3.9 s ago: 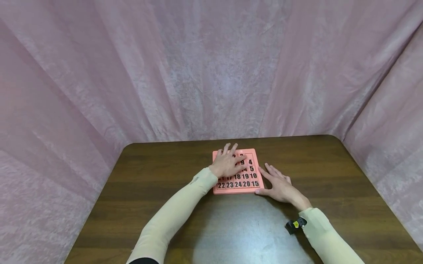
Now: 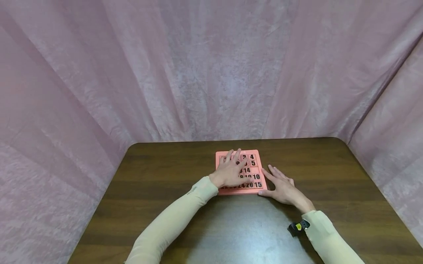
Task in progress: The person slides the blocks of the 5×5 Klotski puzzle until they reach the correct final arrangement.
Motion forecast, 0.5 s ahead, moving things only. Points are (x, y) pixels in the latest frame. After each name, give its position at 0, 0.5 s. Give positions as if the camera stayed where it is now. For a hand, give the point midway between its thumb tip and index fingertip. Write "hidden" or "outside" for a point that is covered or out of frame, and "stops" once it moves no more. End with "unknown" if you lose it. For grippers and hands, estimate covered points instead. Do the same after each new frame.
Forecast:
left hand: (247, 167) (220, 176)

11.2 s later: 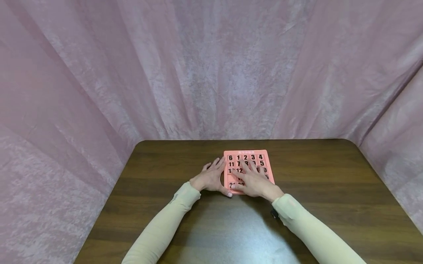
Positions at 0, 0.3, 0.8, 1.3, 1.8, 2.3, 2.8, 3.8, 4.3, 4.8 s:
right hand: (229, 177) (229, 179) (229, 185) (229, 173) (229, 171) (229, 176) (228, 166) (228, 168) (233, 163) (227, 163)

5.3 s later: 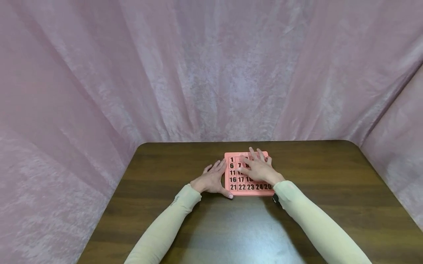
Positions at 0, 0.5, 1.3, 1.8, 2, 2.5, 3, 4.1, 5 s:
right hand: (238, 161) (244, 162) (237, 163) (250, 161) (250, 161) (245, 162) (251, 159) (249, 162) (258, 167)

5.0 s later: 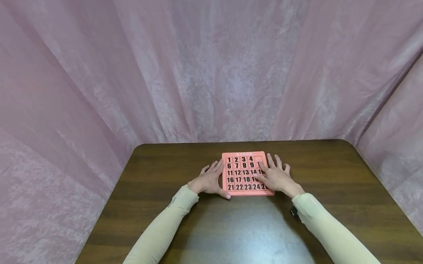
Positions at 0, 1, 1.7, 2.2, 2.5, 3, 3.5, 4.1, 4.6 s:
right hand: (255, 167) (255, 165) (257, 176) (256, 173) (256, 170) (257, 176) (259, 182) (259, 177) (261, 178)

